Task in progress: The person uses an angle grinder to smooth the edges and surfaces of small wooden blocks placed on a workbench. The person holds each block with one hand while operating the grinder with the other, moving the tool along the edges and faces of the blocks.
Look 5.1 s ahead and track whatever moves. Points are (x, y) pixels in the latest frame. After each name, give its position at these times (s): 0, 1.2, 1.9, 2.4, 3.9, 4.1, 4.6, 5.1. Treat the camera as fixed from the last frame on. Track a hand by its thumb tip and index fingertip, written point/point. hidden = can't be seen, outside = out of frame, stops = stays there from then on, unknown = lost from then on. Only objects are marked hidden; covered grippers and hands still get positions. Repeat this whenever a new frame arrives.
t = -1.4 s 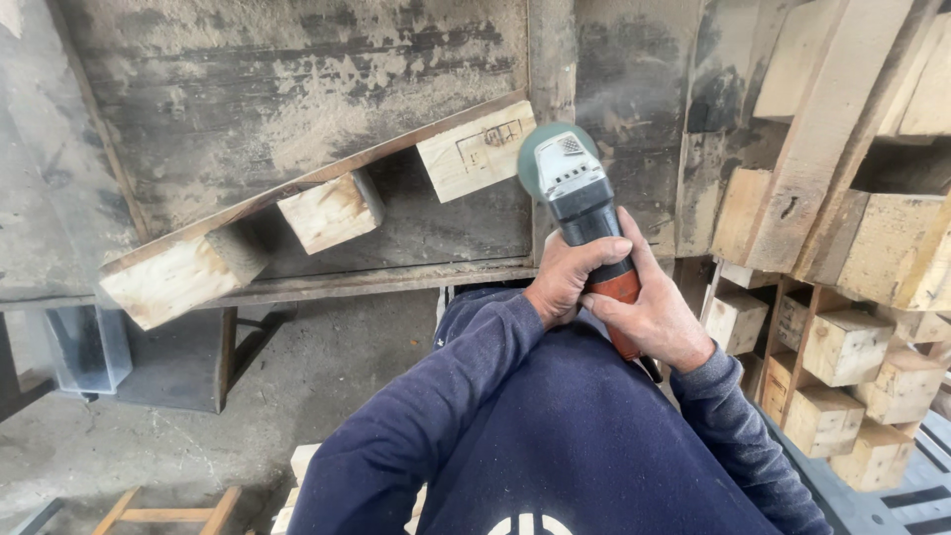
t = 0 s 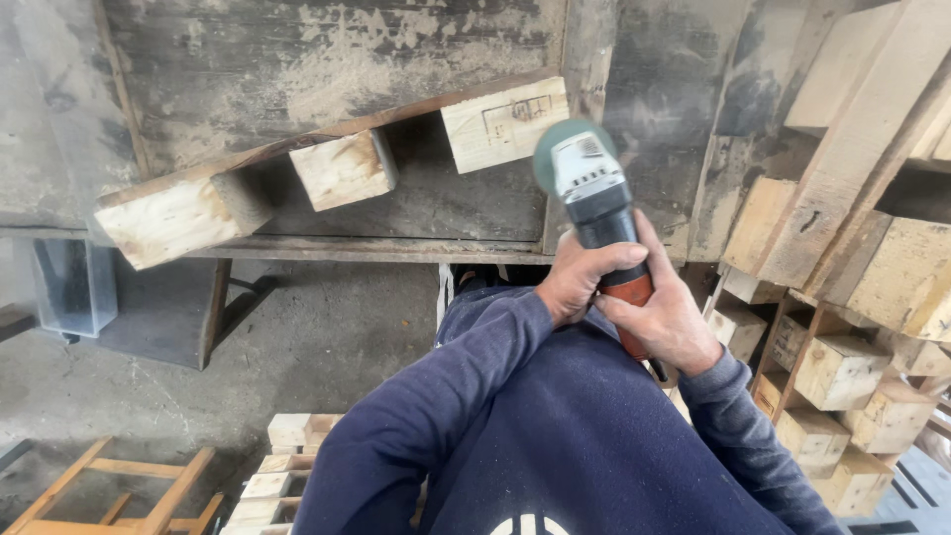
angle grinder with red and black body: (603, 223) (581, 185) (591, 203) (579, 183) (524, 213) (531, 219) (555, 196) (582, 216)
left hand: (639, 251)/(636, 229) (617, 206)/(613, 188) (629, 225)/(621, 203) (610, 216)/(607, 196) (555, 227)/(558, 210) (562, 228)/(563, 203) (587, 226)/(592, 213) (614, 225)/(612, 200)
right hand: (603, 301)/(642, 208) (588, 268)/(627, 172) (588, 284)/(629, 186) (581, 273)/(624, 185) (535, 297)/(567, 193) (535, 297)/(566, 189) (562, 286)/(600, 194) (583, 291)/(617, 191)

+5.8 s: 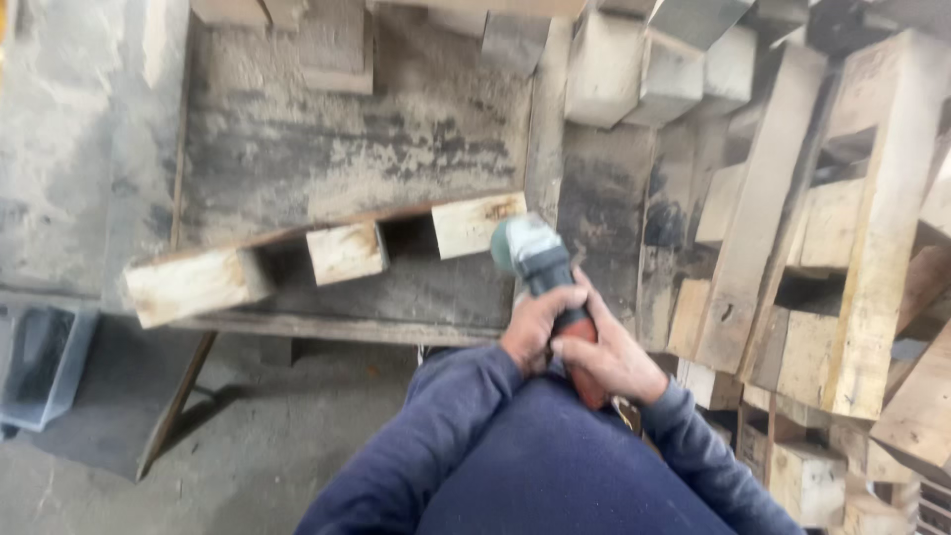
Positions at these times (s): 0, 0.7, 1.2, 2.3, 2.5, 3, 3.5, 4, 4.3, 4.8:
angle grinder with red and black body: (550, 279) (554, 279) (549, 260) (551, 253) (554, 254) (496, 274) (514, 287) (572, 274) (514, 265) (475, 261)
left hand: (575, 283)/(580, 280) (580, 289)/(582, 282) (578, 274)/(580, 267) (577, 266)/(582, 257) (579, 267)/(586, 260) (520, 292)/(529, 282) (536, 298)/(541, 287) (593, 290)/(601, 285) (537, 285)/(545, 274) (499, 270)/(513, 261)
right hand: (558, 341)/(577, 262) (557, 340)/(580, 265) (559, 325)/(577, 250) (558, 316)/(582, 242) (556, 317)/(584, 244) (502, 344)/(530, 265) (518, 350)/(546, 272) (559, 337)/(607, 271) (515, 337)/(546, 260) (487, 326)/(500, 243)

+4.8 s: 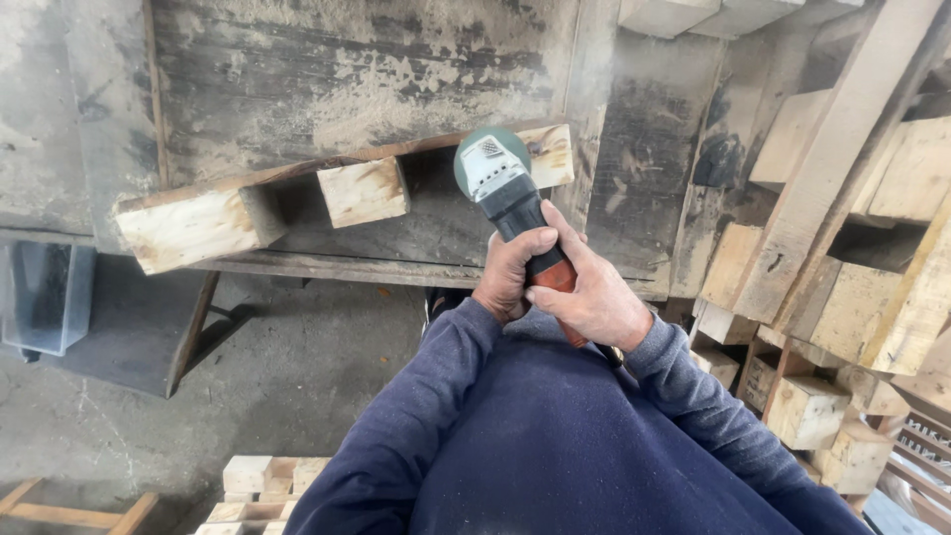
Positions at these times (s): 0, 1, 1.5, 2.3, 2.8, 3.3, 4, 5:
angle grinder with red and black body: (520, 218) (615, 199) (525, 231) (593, 262) (620, 262) (538, 243) (614, 231) (604, 235)
left hand: (550, 233)/(560, 217) (640, 218)/(641, 206) (555, 250)/(563, 236) (624, 285)/(620, 268) (649, 283)/(647, 267) (570, 261)/(579, 248) (642, 253)/(643, 242) (634, 250)/(634, 233)
right hand: (534, 295)/(551, 199) (608, 273)/(649, 190) (536, 311)/(558, 221) (593, 332)/(629, 252) (609, 328)/(652, 253) (550, 322)/(574, 237) (607, 305)/(652, 227) (601, 305)/(639, 222)

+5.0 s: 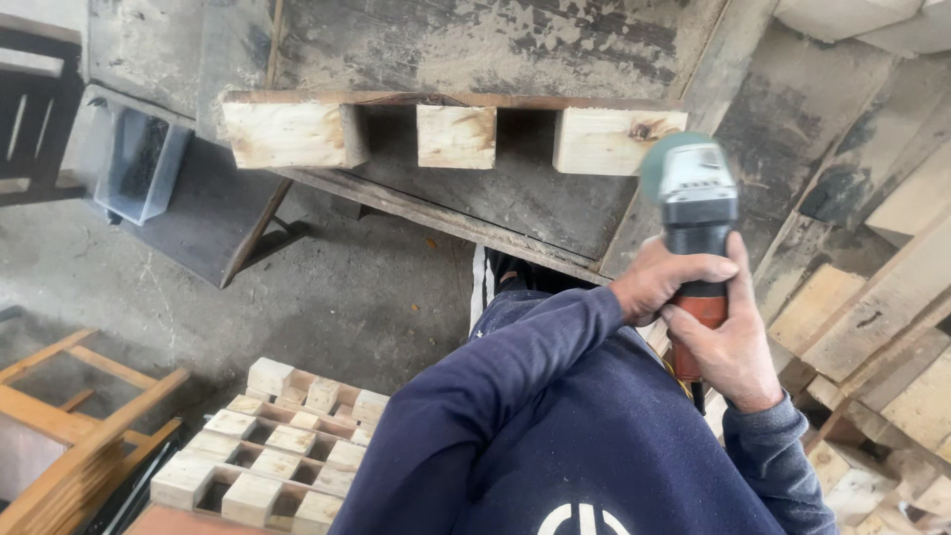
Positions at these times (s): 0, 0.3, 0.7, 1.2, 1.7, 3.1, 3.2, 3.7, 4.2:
angle grinder with red and black body: (697, 241) (707, 262) (678, 227) (694, 219) (672, 237) (678, 232) (699, 237) (763, 262) (803, 254)
wooden plank with three blocks: (456, 129) (456, 129) (456, 129) (456, 129) (456, 129) (456, 129) (456, 129) (459, 128) (337, 39)
left hand: (728, 264)/(728, 247) (732, 300)/(730, 280) (709, 257)/(707, 245) (720, 256)/(720, 253) (708, 264)/(705, 249) (660, 270)/(651, 234) (605, 240)/(581, 202) (484, 145)/(511, 70) outside
right hand: (672, 312)/(741, 236) (674, 337)/(744, 266) (654, 306)/(722, 235) (663, 299)/(736, 231) (643, 305)/(717, 230) (639, 272)/(672, 226) (655, 288)/(690, 238) (709, 307)/(726, 271) (753, 304)/(758, 262)

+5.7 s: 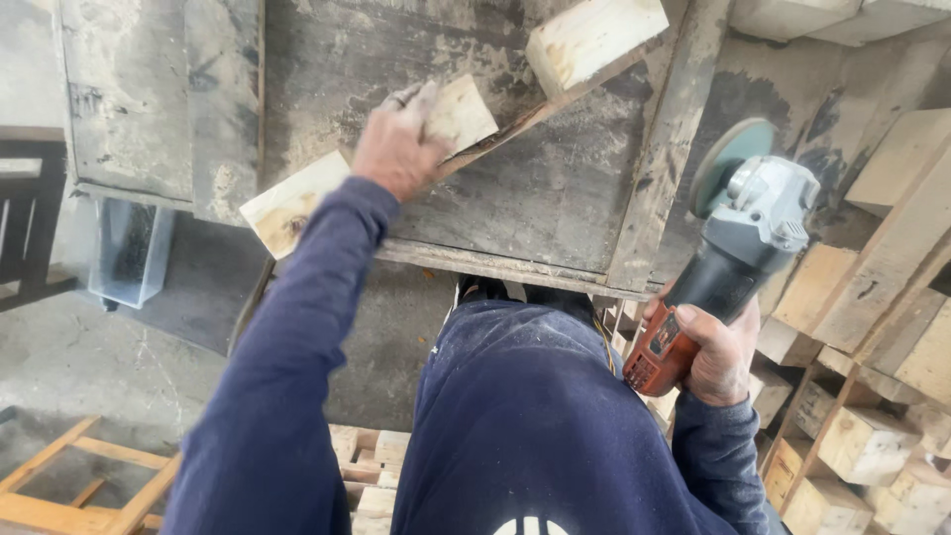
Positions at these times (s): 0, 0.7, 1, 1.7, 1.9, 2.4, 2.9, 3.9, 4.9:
angle grinder with red and black body: (728, 260) (706, 280) (735, 269) (775, 290) (757, 289) (674, 304) (590, 274) (701, 254) (590, 250)
wooden plank with three blocks: (450, 126) (394, 172) (474, 120) (456, 155) (458, 161) (451, 174) stops
left hand: (455, 134)/(426, 90) (417, 212)/(391, 127) (482, 161)/(464, 63) (461, 203)/(460, 104) (458, 207)/(467, 109) (525, 238)/(486, 188) (633, 303)/(627, 288) (746, 281)/(730, 265) (631, 259)/(618, 240)
right hand: (688, 310)/(688, 274) (662, 320)/(675, 288) (692, 314)/(704, 278) (729, 326)/(740, 293) (716, 330)/(733, 292) (644, 348)/(671, 298) (588, 328)/(608, 264) (702, 300)/(709, 247) (610, 299)/(602, 226)

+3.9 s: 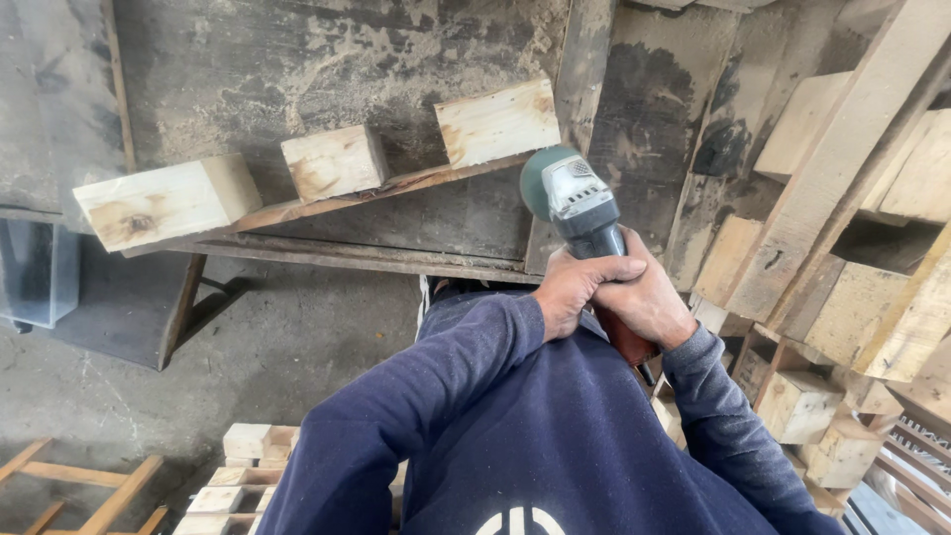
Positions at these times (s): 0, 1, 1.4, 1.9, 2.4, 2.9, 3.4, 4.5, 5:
angle grinder with red and black body: (593, 238) (477, 241) (443, 257) (339, 284) (403, 280) (458, 266) (529, 261) (189, 336) (177, 311)
left hand: (632, 263)/(624, 246) (516, 247)/(509, 229) (484, 267)/(478, 243) (371, 304)/(378, 280) (435, 300)/(441, 277) (490, 293)/(494, 271) (563, 288)/(563, 268) (221, 341)/(236, 313) (205, 313)/(225, 291)
right hand: (591, 285)/(602, 229) (495, 291)/(491, 215) (457, 310)/(460, 233) (343, 344)/(362, 265) (399, 333)/(419, 261) (452, 321)/(479, 250) (520, 310)/(544, 248) (203, 385)/(205, 310) (191, 364)/(191, 283)

